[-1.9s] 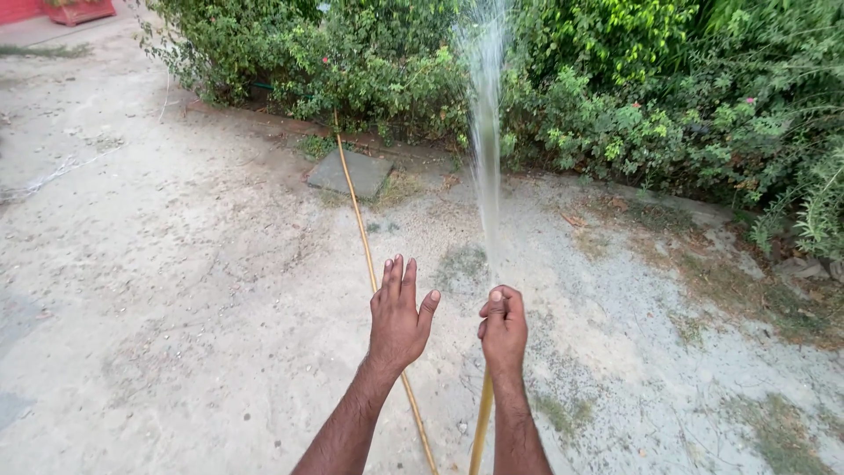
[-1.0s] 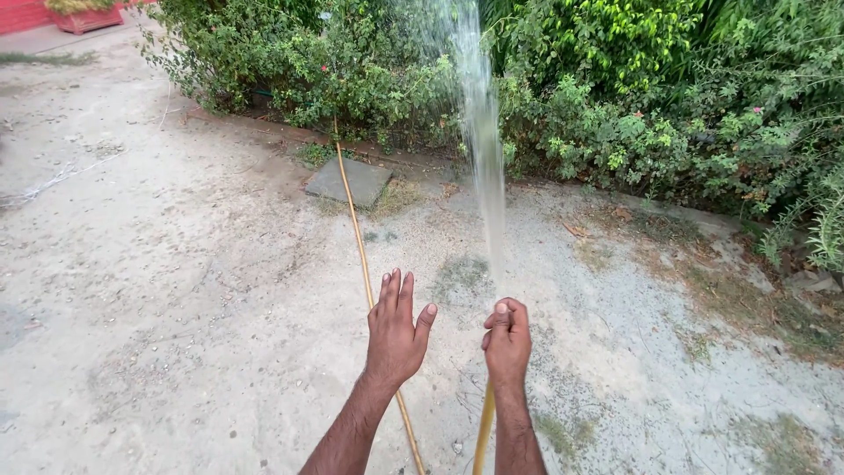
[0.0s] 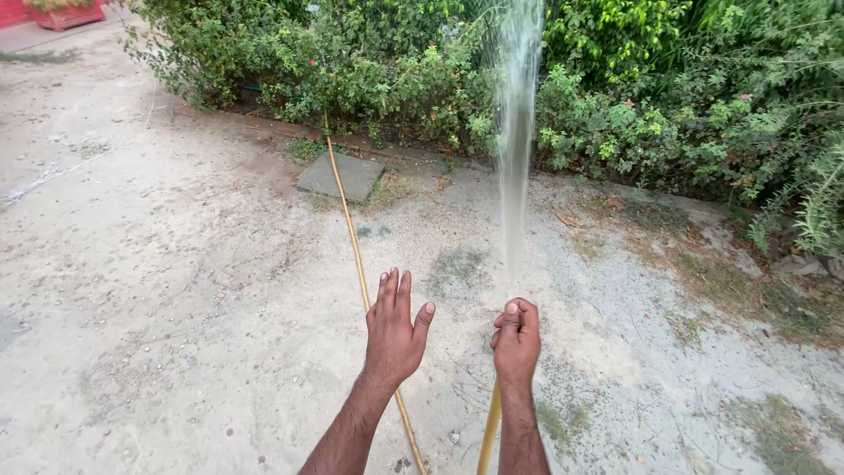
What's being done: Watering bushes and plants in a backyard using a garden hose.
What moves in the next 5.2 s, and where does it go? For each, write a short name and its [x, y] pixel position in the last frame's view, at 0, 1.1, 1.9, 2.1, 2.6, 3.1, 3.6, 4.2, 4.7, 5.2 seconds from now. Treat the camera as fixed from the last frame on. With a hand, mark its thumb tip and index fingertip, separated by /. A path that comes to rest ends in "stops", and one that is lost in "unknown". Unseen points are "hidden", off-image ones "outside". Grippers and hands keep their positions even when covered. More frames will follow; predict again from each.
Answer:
yellow garden hose: [492, 422] [492, 432] [522, 435] [522, 438] [509, 444] [485, 428] [413, 365] [343, 277] [327, 231] [319, 176]
left hand: [430, 305]/[404, 274] [448, 312]/[423, 278] [451, 314]/[427, 281] [453, 315]/[429, 281] [457, 317]/[433, 283] [438, 307]/[413, 273] [357, 267]/[332, 237] [269, 195]/[251, 174] [276, 162]/[261, 146] [277, 119]/[262, 106]
right hand: [510, 306]/[504, 306] [505, 313]/[498, 311] [561, 321]/[554, 319] [563, 323]/[556, 321] [543, 327]/[536, 324] [505, 309]/[497, 307] [428, 258]/[423, 257] [363, 191]/[363, 192] [346, 153]/[346, 156] [337, 108]/[337, 110]

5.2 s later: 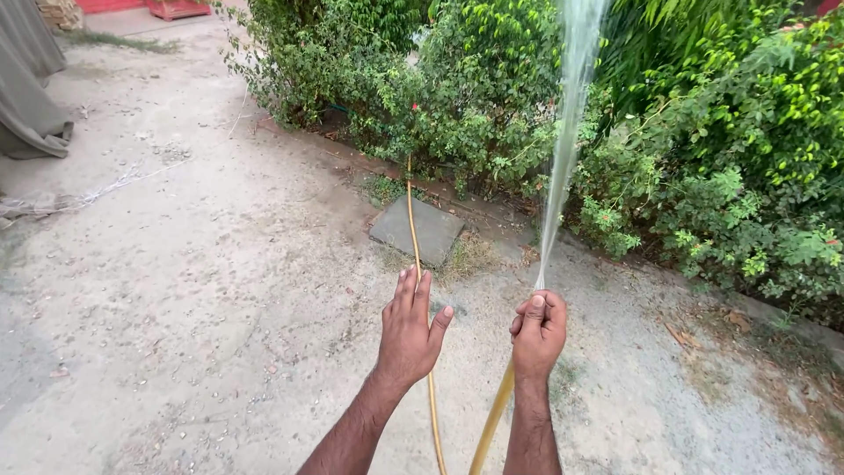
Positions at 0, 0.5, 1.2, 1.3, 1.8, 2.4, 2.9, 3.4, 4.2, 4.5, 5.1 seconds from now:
yellow garden hose: [497, 409] [445, 326] [424, 289] [427, 292] [450, 319] [457, 365] [445, 404] [438, 414] [400, 392] [388, 395] [355, 407]
left hand: [449, 310]/[423, 274] [417, 240]/[403, 214] [407, 203]/[402, 183] [413, 206]/[408, 186] [446, 230]/[444, 208] [460, 268]/[462, 242] [459, 296]/[465, 265] [460, 297]/[466, 267] [433, 279]/[444, 253] [422, 285]/[435, 258] [410, 301]/[426, 274]
right hand: [536, 298]/[533, 297] [480, 236]/[478, 236] [478, 221]/[478, 221] [485, 226]/[484, 229] [530, 262]/[528, 265] [552, 313]/[549, 314] [555, 357]/[553, 358] [525, 339]/[523, 339] [482, 322]/[480, 326] [478, 335]/[477, 337] [443, 344]/[443, 346]

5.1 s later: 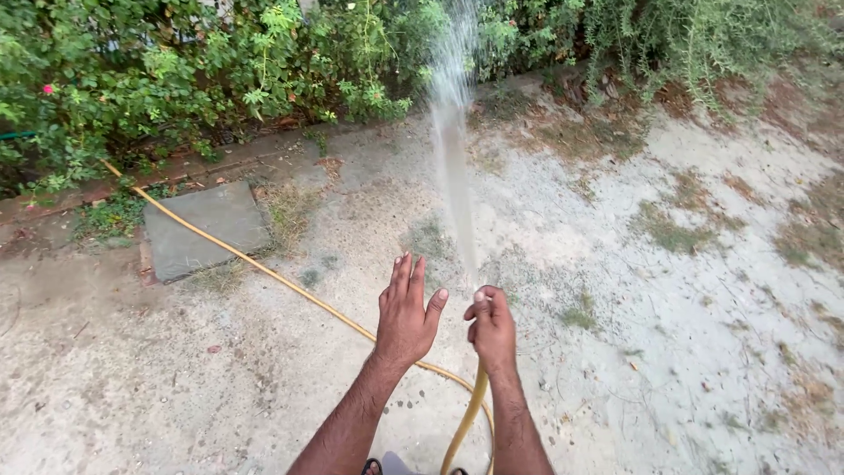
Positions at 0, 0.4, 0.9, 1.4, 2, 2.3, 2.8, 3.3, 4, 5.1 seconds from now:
yellow garden hose: [473, 405] [507, 410] [569, 426] [587, 441] [589, 446] [586, 445] [598, 443] [587, 443] [586, 440] [578, 437]
left hand: [444, 292]/[418, 259] [464, 291]/[438, 258] [546, 306]/[516, 269] [569, 321]/[537, 283] [572, 325]/[540, 284] [572, 326]/[540, 285] [572, 327]/[540, 286] [573, 327]/[541, 287] [567, 323]/[535, 284] [560, 322]/[528, 283]
right hand: [480, 295]/[475, 296] [528, 298]/[523, 302] [620, 315]/[610, 318] [629, 325]/[617, 326] [624, 329]/[613, 329] [610, 330]/[598, 330] [659, 333]/[646, 334] [624, 332]/[612, 333] [636, 328]/[624, 330] [607, 327]/[597, 325]

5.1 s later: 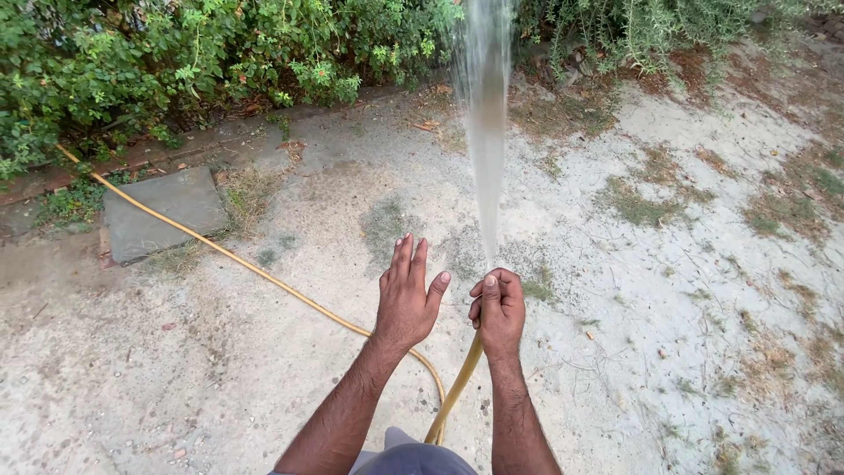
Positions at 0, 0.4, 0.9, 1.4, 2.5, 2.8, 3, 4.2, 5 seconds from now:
yellow garden hose: [462, 380] [445, 378] [421, 378] [369, 385] [293, 378] [273, 383] [251, 389] [304, 362] [434, 353]
left hand: [444, 275]/[420, 241] [428, 274]/[404, 241] [397, 276]/[368, 246] [318, 286]/[285, 260] [211, 295]/[176, 274] [187, 298]/[151, 277] [160, 302]/[121, 281] [221, 277]/[187, 253] [378, 255]/[356, 221]
right hand: [491, 279]/[486, 278] [463, 278]/[458, 277] [430, 279]/[427, 277] [356, 286]/[353, 285] [275, 278]/[274, 277] [254, 280]/[253, 280] [221, 291]/[221, 291] [305, 256]/[305, 258] [488, 255]/[483, 258]

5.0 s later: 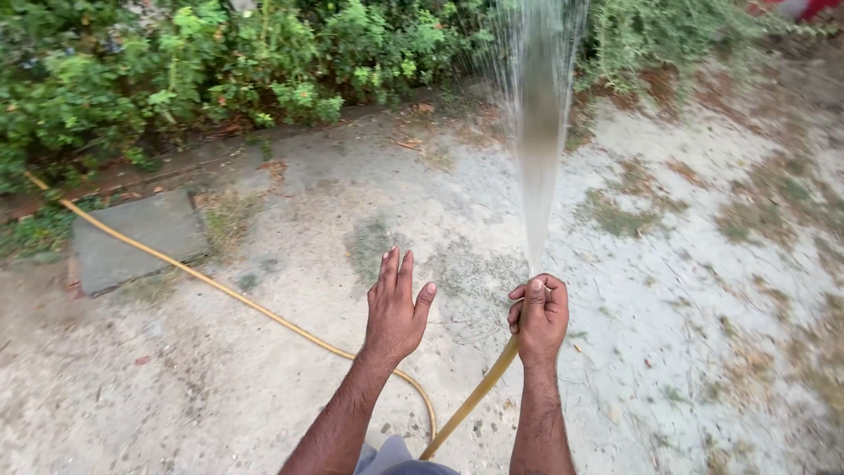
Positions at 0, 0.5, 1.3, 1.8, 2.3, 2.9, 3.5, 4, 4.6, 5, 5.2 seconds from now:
yellow garden hose: [491, 379] [531, 347] [651, 299] [721, 270] [776, 239] [810, 220] [799, 202] [780, 208] [776, 208] [750, 219] [742, 228]
left hand: [432, 285]/[406, 252] [467, 252]/[452, 220] [581, 216]/[562, 189] [679, 208]/[655, 183] [752, 187]/[726, 166] [757, 167]/[727, 149] [755, 162]/[720, 149] [766, 150]/[734, 133] [755, 155]/[722, 139] [751, 157]/[719, 142] [748, 157]/[716, 142]
right hand: [537, 282]/[531, 284] [595, 255]/[589, 258] [705, 214]/[696, 218] [775, 197]/[764, 200] [812, 170]/[795, 175] [827, 157]/[810, 164] outside/[836, 147] [794, 148]/[784, 151] [798, 148]/[787, 152] [770, 161]/[762, 163] [750, 166]/[742, 171]

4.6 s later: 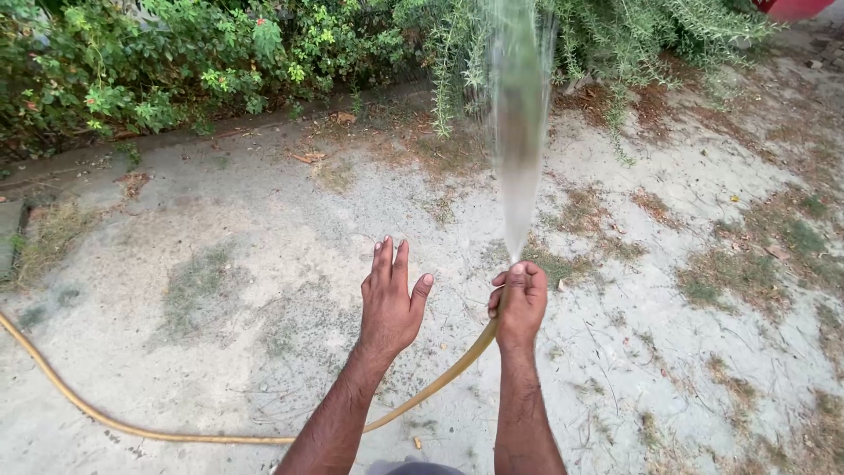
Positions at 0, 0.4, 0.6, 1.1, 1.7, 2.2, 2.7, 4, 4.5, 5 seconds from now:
yellow garden hose: [467, 360] [455, 362] [450, 372] [445, 377] [446, 380] [457, 363] [452, 362] [440, 373] [432, 367] [422, 351]
left hand: [428, 277]/[401, 243] [429, 279]/[404, 245] [431, 277]/[406, 244] [432, 277]/[408, 247] [434, 281]/[411, 250] [443, 282]/[422, 248] [443, 281]/[423, 247] [437, 278]/[417, 245] [426, 280]/[408, 244] [410, 273]/[392, 237]
right hand: [519, 267]/[512, 269] [506, 274]/[501, 274] [489, 275]/[484, 280] [471, 286]/[469, 290] [475, 290]/[472, 295] [522, 280]/[517, 284] [508, 278]/[502, 282] [473, 287]/[470, 292] [490, 283]/[485, 287] [482, 267]/[477, 270]

